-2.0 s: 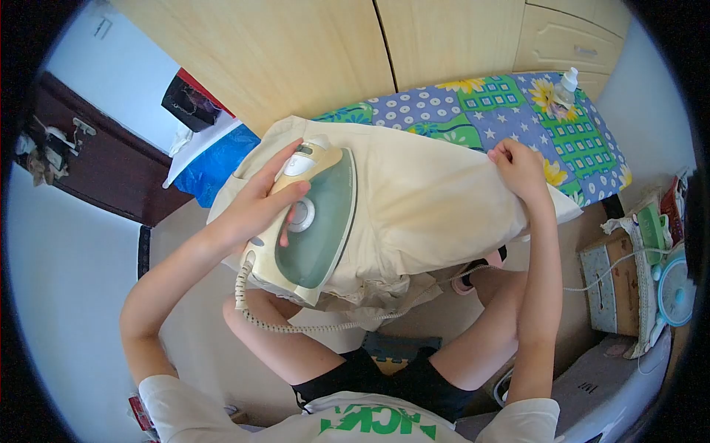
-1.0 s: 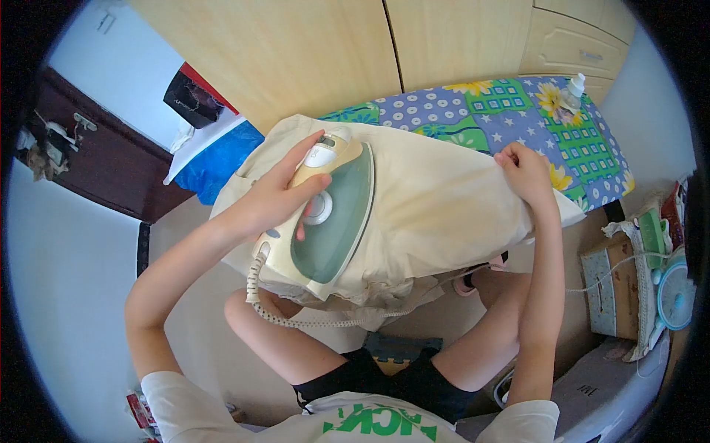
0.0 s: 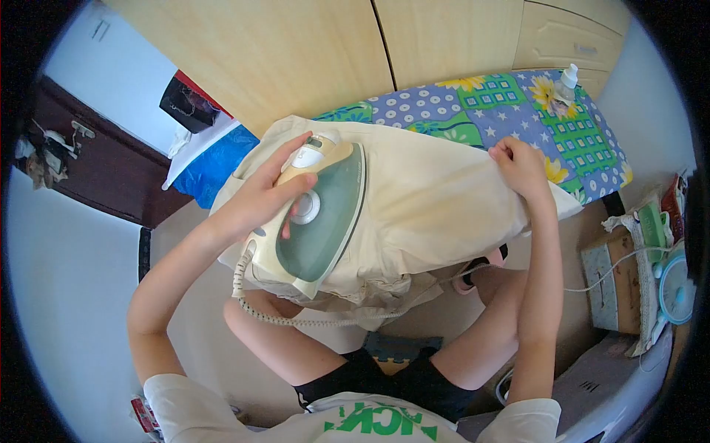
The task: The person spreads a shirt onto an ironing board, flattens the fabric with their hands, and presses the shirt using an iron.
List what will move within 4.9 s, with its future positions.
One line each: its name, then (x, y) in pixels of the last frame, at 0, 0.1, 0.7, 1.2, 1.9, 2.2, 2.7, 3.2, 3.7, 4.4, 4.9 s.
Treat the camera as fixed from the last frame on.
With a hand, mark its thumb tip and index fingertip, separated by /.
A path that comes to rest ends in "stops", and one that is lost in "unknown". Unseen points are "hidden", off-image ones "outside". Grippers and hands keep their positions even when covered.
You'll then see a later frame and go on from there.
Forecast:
cream and green steam iron: (307, 213) (306, 202) (289, 206) (296, 180) (362, 86) (401, 96) (424, 154) (420, 160) (415, 162) (434, 165) (436, 145)
cream button-up shirt: (377, 208) (376, 209) (368, 206) (316, 205) stops
left hand: (315, 179)/(311, 138) (316, 168)/(310, 132) (276, 164)/(278, 142) (276, 132)/(286, 94) (419, 111)/(384, 43) (295, 264)/(326, 236) (335, 269)/(331, 247) (329, 277)/(326, 260) (330, 280)/(329, 259) (321, 283)/(322, 261) (323, 281)/(322, 263)
right hand: (492, 152)/(500, 155) (493, 152)/(501, 153) (492, 151)/(499, 153) (342, 60)/(353, 110) outside/(366, 28) (366, 77)/(408, 72) (387, 131)/(430, 122) (392, 134)/(434, 121) (389, 136)/(430, 118) (411, 147)/(446, 118) (410, 118)/(450, 104)

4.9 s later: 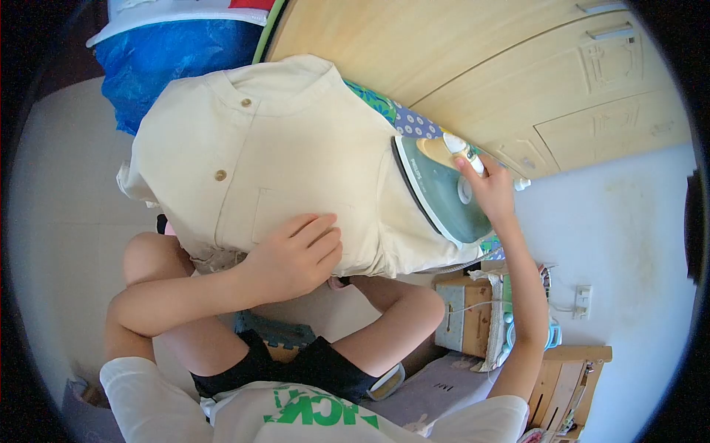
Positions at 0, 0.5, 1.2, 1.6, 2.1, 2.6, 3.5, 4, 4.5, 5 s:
cream and green steam iron: (448, 186) (446, 180) (438, 187) (435, 193) (436, 201) (436, 207) (431, 198) (430, 199) (440, 202) (440, 202)
left hand: (322, 267)/(331, 247) (324, 269)/(337, 248) (351, 277)/(379, 258) (354, 274)/(377, 255) (346, 276)/(361, 261) (343, 275)/(358, 264) (317, 267)/(335, 241) (315, 267)/(326, 254) (190, 184)/(157, 198) (203, 232)/(198, 230)
right hand: (455, 162)/(469, 165) (449, 159)/(467, 160) (451, 178)/(460, 161) (449, 195)/(458, 176) (457, 169)/(466, 194) (456, 176)/(462, 198) (458, 164)/(462, 191) (459, 167)/(464, 191) (385, 280)/(398, 271) (386, 272)/(395, 263)

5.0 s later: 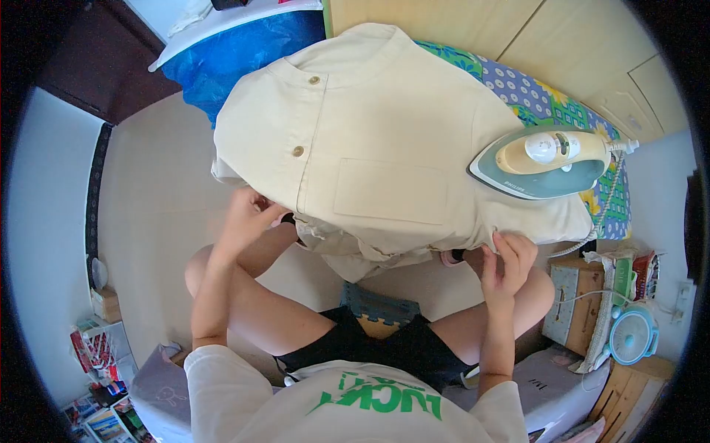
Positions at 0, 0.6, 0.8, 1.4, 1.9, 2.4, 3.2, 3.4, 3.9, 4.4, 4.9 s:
cream button-up shirt: (388, 142) (394, 148) (395, 150) (405, 144) (403, 144) (399, 155) (393, 168) (395, 164) (397, 147) stops
left hand: (291, 206)/(287, 205) (270, 226)/(260, 232) (275, 227)/(265, 228) (329, 223)/(341, 168) (357, 230)/(373, 189) (356, 136)/(360, 128) (375, 177)/(398, 155) (383, 189)/(406, 153) (374, 225)/(390, 175) (404, 304)/(426, 286) (391, 231)/(400, 200)
right hand: (487, 246)/(496, 235) (502, 254)/(500, 237) (503, 253)/(501, 238) (493, 248)/(494, 238) (475, 265)/(473, 244) (456, 258)/(452, 236) (445, 254)/(442, 231) (444, 255)/(441, 231) (444, 255)/(440, 232) (479, 269)/(478, 250) (549, 126)/(555, 139)

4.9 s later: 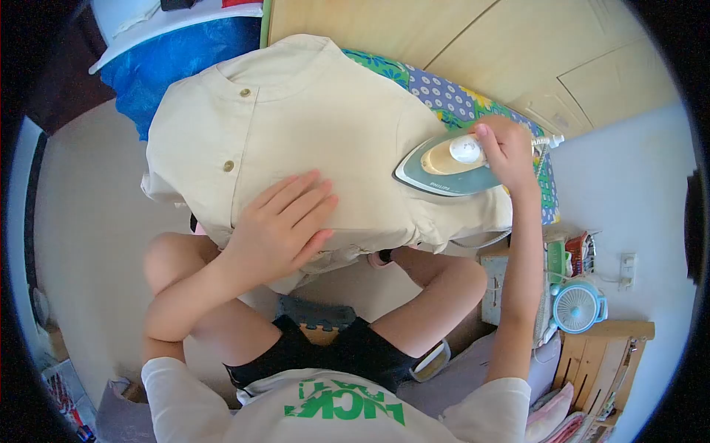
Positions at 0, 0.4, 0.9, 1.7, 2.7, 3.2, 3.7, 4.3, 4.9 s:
cream and green steam iron: (460, 161) (460, 144) (465, 156) (457, 129) (465, 139) (473, 144) (468, 140) (481, 131) (381, 125)
left hand: (323, 232)/(330, 201) (318, 232)/(327, 207) (323, 227)/(328, 206) (347, 127)/(354, 91) (330, 105)/(337, 76) (328, 98)/(333, 75) unknown
right hand: (473, 127)/(478, 138) (479, 91)/(483, 117) (488, 108)/(488, 132) (468, 79)/(477, 107) (476, 127)/(476, 106) (483, 136)/(494, 115) (476, 133)/(489, 109) (486, 116)/(504, 104) (417, 49)/(393, 51)

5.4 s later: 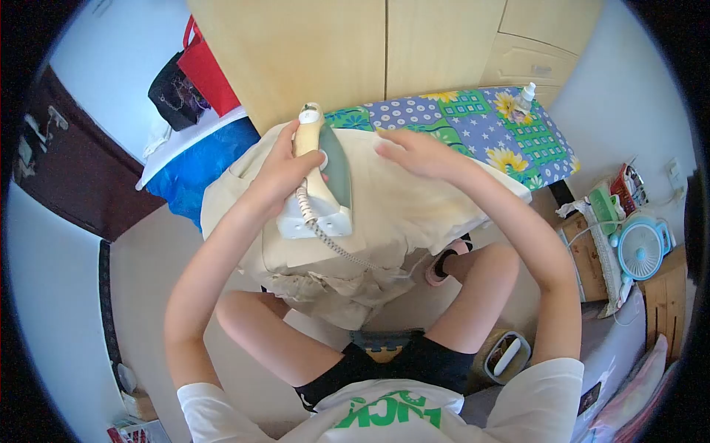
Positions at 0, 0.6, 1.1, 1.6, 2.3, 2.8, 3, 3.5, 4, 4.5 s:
cream and green steam iron: (316, 175) (336, 164) (335, 151) (336, 167) (325, 167) (340, 187) (339, 186) (330, 168) (347, 181) (348, 159)
left hand: (327, 156)/(304, 123) (348, 149)/(329, 117) (343, 136)/(337, 103) (351, 152)/(329, 120) (341, 148)/(323, 119) (360, 168)/(323, 135) (358, 166)/(324, 133) (349, 136)/(338, 118) (366, 160)/(337, 132) (303, 131)/(291, 121)
right hand: (375, 151)/(381, 133) (427, 148)/(433, 161) (444, 158)/(444, 157) (442, 157)/(444, 160) (444, 159)/(446, 162) (440, 165)/(442, 163) (444, 164)/(444, 162) (445, 164)/(447, 155) stops

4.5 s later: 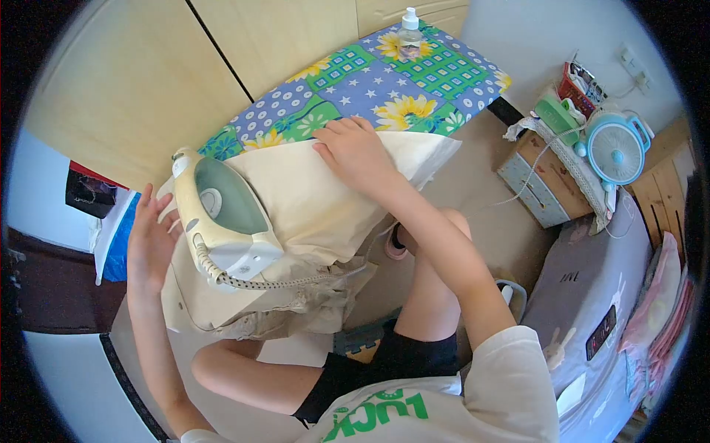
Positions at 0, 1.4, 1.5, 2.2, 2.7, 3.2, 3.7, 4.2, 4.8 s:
cream button-up shirt: (288, 227) (239, 238) (238, 232) (269, 224) (279, 217) (281, 207) (274, 200) (273, 196) (287, 206)
left hand: (154, 202)/(155, 187) (184, 174)/(178, 176) (184, 169)/(179, 171) (180, 229)/(170, 204) (190, 234)/(173, 210) (184, 181)/(182, 165) (179, 169)/(176, 165) (174, 166)/(172, 163) (203, 257)/(186, 228)
right hand: (320, 147)/(320, 137) (270, 140)/(276, 135) (267, 135)/(274, 130) (395, 133)/(410, 129) (408, 90)/(419, 87) (356, 100)/(370, 99) (274, 129)/(291, 126) (266, 121)/(280, 113) (424, 103)/(425, 100)

